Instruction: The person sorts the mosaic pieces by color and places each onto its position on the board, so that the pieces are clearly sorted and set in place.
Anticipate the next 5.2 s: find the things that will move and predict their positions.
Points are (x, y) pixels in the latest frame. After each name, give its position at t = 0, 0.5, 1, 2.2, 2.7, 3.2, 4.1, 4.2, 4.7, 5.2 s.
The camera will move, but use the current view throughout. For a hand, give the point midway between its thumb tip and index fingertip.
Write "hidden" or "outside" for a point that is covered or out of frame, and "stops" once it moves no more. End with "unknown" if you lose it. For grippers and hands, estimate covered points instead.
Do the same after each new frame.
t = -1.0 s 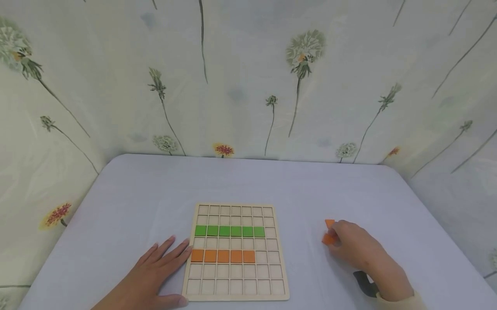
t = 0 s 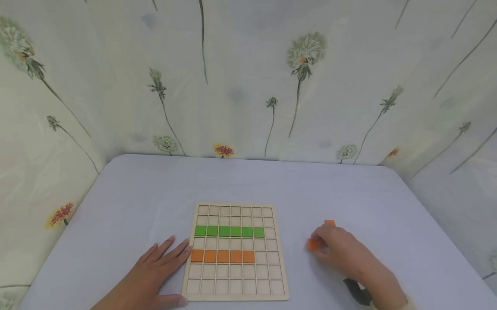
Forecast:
orange square tile: (312, 245) (305, 248) (296, 249) (268, 254) (263, 254) stops
right hand: (320, 245) (313, 248) (305, 250) (276, 252) stops

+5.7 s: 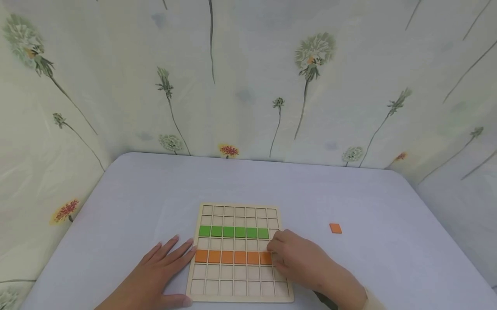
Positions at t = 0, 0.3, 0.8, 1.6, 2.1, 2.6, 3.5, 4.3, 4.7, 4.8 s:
right hand: (282, 254) (285, 254) (298, 250) (327, 234) (337, 231) (341, 229) (340, 228) (343, 228) stops

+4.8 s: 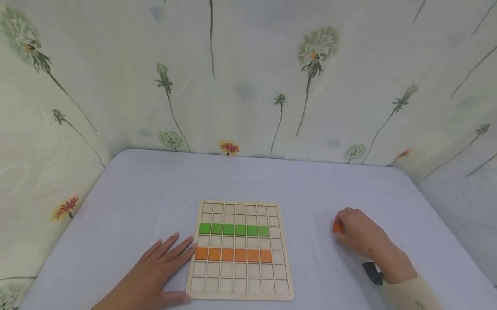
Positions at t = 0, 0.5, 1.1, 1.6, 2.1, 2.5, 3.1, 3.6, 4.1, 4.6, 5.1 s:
orange square tile: (337, 227) (336, 230) (331, 233) (321, 234) (304, 241) (288, 250) (280, 256) stops
right hand: (345, 228) (343, 229) (337, 233) (326, 235) (309, 242) (295, 250) (287, 256) stops

